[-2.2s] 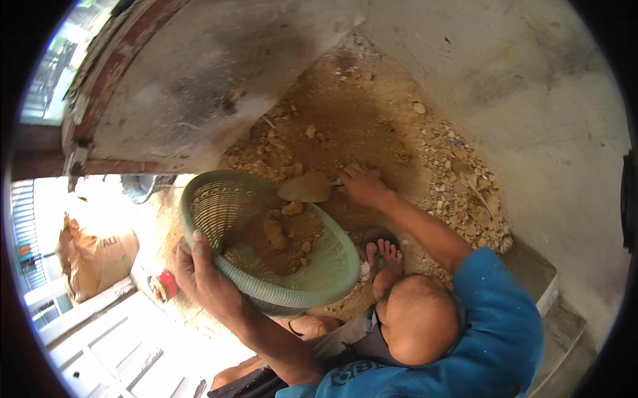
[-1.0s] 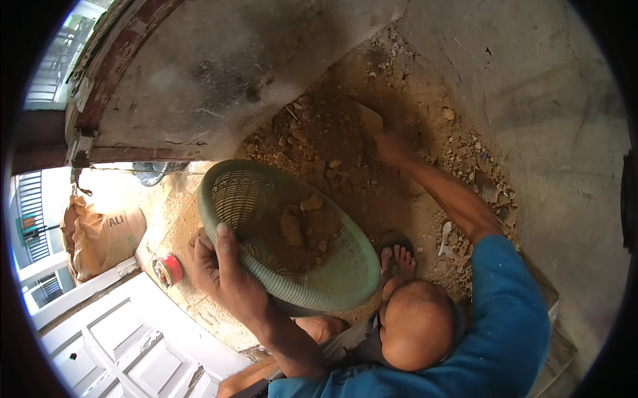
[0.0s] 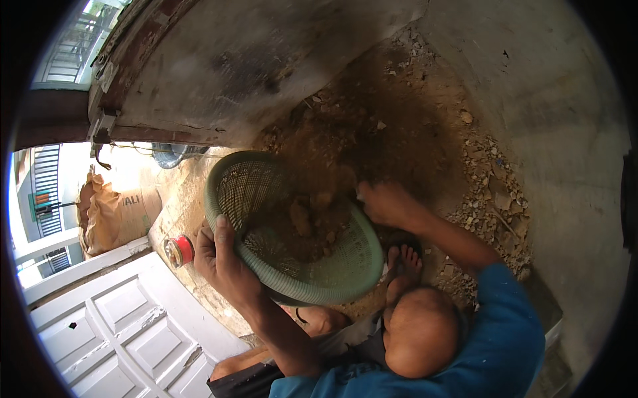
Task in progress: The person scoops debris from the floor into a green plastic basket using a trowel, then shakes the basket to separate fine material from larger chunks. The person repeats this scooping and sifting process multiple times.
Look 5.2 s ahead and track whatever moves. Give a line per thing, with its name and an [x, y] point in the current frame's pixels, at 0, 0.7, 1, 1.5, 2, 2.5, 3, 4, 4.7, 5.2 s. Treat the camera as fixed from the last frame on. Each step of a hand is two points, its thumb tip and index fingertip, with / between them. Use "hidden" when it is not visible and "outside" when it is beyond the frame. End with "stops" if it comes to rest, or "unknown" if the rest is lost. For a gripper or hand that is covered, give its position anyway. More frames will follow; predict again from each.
green plastic basket: [293, 229] [289, 224] [293, 224] [294, 227] [283, 231] [284, 229] [286, 228] [279, 233] [286, 235] [277, 241]
metal trowel with wooden handle: [337, 179] [384, 132] [379, 156] [337, 176] [375, 111] [382, 142] [341, 157] [364, 108] [346, 166] [327, 188]
left hand: [218, 217]/[232, 229] [223, 220]/[235, 226] [223, 222]/[235, 225] [220, 221]/[233, 237] [220, 233]/[232, 244] [220, 238]/[231, 248] [216, 237]/[229, 241] [214, 257]/[227, 262] [214, 254]/[227, 254] [215, 264]/[228, 273]
right hand: [370, 201]/[368, 189] [387, 160]/[389, 160] [383, 187]/[384, 183] [362, 206]/[362, 194] [376, 144]/[378, 137] [381, 176]/[382, 168] [357, 180]/[358, 172] [376, 134]/[379, 133] [360, 193]/[361, 183] [371, 212]/[368, 193]

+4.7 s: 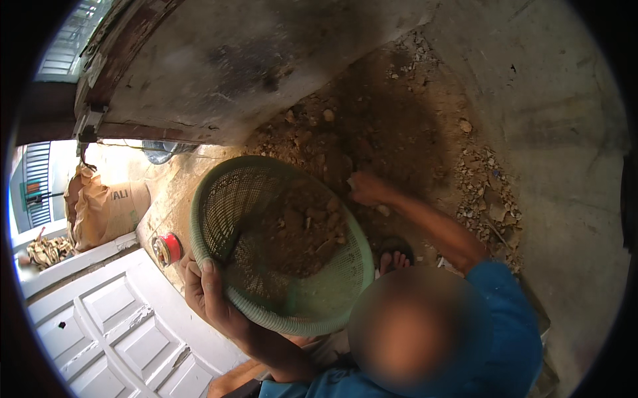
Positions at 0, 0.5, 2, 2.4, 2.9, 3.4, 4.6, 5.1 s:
green plastic basket: [281, 246] [272, 251] [254, 275] [254, 278] [253, 283] [254, 281] [254, 275] [253, 273]
metal trowel with wooden handle: [341, 169] [322, 192] [353, 172] [306, 206] [363, 208] [329, 190] [374, 192] [338, 172]
left hand: [206, 264]/[220, 263] [206, 274]/[220, 283] [174, 324]/[181, 305] [181, 333]/[186, 318] [178, 339]/[181, 327] [175, 336]/[180, 318] [173, 321]/[178, 314] [180, 320]/[184, 302]
right hand: [354, 197]/[355, 187] [366, 219]/[363, 200] [366, 202]/[370, 198] [354, 236]/[351, 219] [384, 220]/[387, 222] [331, 195]/[339, 202] [393, 190]/[403, 184] [350, 181]/[362, 185]

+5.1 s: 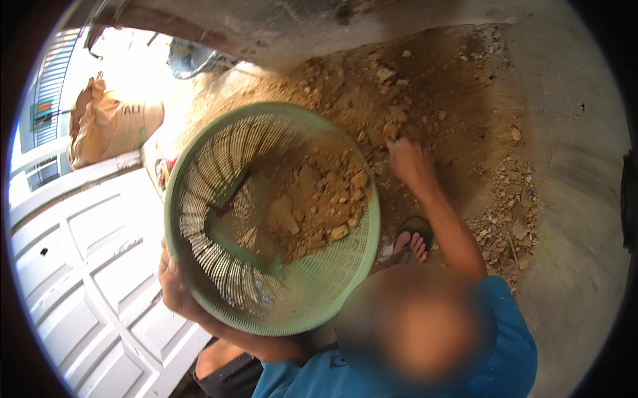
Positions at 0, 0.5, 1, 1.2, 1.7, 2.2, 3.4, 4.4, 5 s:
green plastic basket: [271, 219] [268, 222] [271, 220] [271, 220] [256, 231] [256, 229] [265, 227] [266, 228] [264, 223]
metal trowel with wooden handle: [382, 131] [383, 93] [378, 133] [397, 136] [384, 218] [372, 181] [449, 87] stops
handful of rubble pieces: hidden hidden hidden hidden hidden hidden [379, 81] [441, 140] [461, 168]
left hand: [172, 263]/[180, 240] [171, 261]/[181, 232] [167, 257]/[180, 240] [166, 261]/[179, 246] [159, 271]/[168, 257] [155, 267]/[168, 253] [164, 273]/[173, 262] [165, 273]/[177, 252] [160, 264]/[169, 244]
right hand: [392, 144]/[402, 152] [396, 113]/[410, 119] [400, 159]/[411, 160] [417, 162]/[430, 161] [410, 228]/[410, 223] [383, 188]/[383, 198] [371, 74]/[392, 48] [435, 112]/[430, 111] [476, 149]/[463, 150]

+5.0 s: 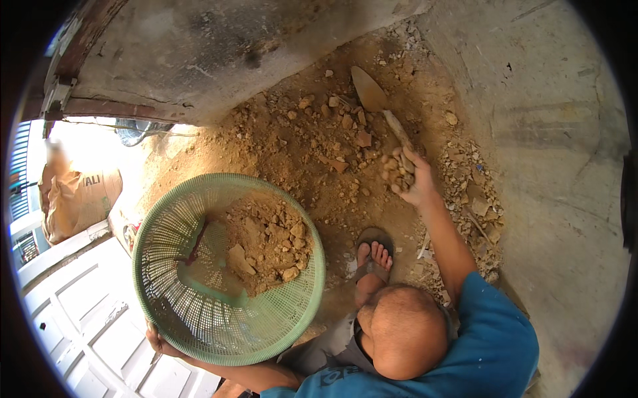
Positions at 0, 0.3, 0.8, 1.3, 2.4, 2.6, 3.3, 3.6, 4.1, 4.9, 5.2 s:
metal trowel with wooden handle: [373, 96] [373, 96] [373, 96] [373, 96] [406, 163] [425, 208] [453, 203] [411, 190] [409, 192] [417, 191] [408, 200]
left hand: [146, 323]/[150, 304] [148, 327]/[151, 308] [147, 324]/[150, 305] [150, 327]/[153, 309] [140, 322]/[144, 306] [140, 321]/[144, 306] [138, 317]/[141, 302] [136, 306]/[141, 291] [136, 303]/[140, 289] stops
right hand: [410, 148]/[397, 152] [475, 175]/[474, 180] [337, 122]/[359, 104] [433, 158]/[449, 146] [416, 195]/[427, 193] [427, 227]/[436, 221] [430, 232]/[435, 235] [412, 215]/[406, 227] [396, 206]/[391, 218] [400, 204]/[392, 219] [388, 212]/[378, 222]

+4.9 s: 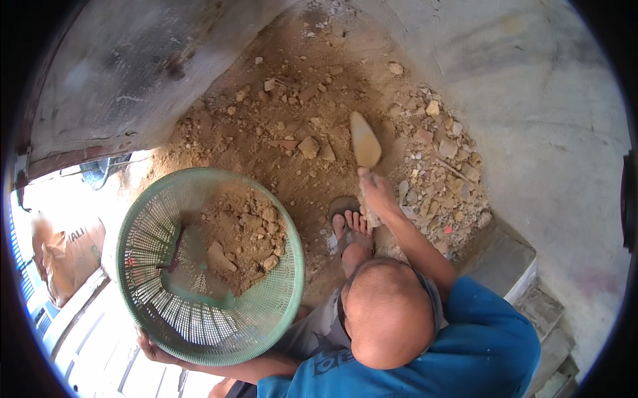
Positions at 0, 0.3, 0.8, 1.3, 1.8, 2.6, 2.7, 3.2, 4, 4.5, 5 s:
metal trowel with wooden handle: [366, 145] [360, 158] [346, 147] [341, 146] [337, 122] [328, 115] [328, 115] [328, 115] [328, 115] [328, 115] [325, 100]
tan rubble chunk: [309, 147] [309, 147] [309, 147] [309, 147] [309, 147] [318, 129] [341, 131] hidden hidden hidden hidden
left hand: [140, 331]/[141, 318] [141, 331]/[143, 318] [143, 331]/[145, 320] [148, 328]/[149, 318] [149, 335]/[150, 324] [149, 331]/[149, 316] [149, 334]/[148, 316] [147, 334]/[148, 316] [148, 333]/[147, 313] [150, 338]/[149, 320] [158, 317]/[157, 320]
right hand: [362, 166]/[359, 183] [353, 177]/[346, 190] [344, 160]/[341, 177] [352, 157]/[347, 177] [355, 138]/[361, 151] [318, 148]/[317, 120] [336, 141]/[339, 127] [295, 107]/[307, 69] [301, 96]/[303, 86] [385, 137]/[404, 118] [352, 121]/[366, 124]

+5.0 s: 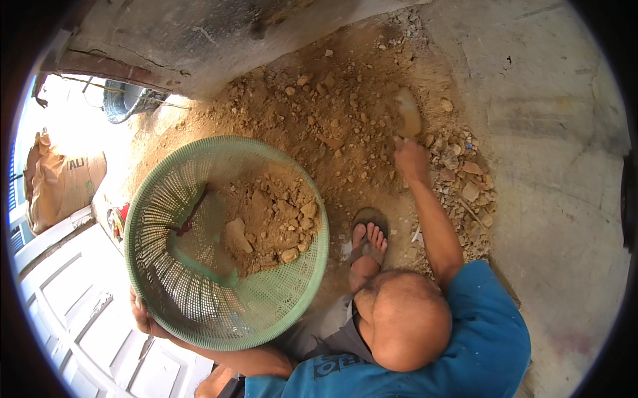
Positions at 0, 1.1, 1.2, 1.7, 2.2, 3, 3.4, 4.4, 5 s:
metal trowel with wooden handle: [409, 117] [349, 139] [332, 162] [409, 135] [394, 142] [341, 104] [330, 88] [372, 116] [352, 119]
left hand: [146, 280]/[142, 282] [138, 285]/[142, 271] [139, 283]/[142, 271] [141, 277]/[142, 266] [139, 287]/[143, 272] [134, 287]/[137, 273] [137, 298]/[140, 272] [141, 279]/[142, 268] [138, 289]/[143, 267]
right hand: [396, 141]/[406, 147] [351, 168]/[364, 170] [352, 183]/[365, 179] [393, 151]/[397, 158] [381, 156]/[390, 167] [340, 115]/[353, 131] [335, 111]/[346, 124] [379, 134]/[391, 134] [359, 132]/[368, 134]

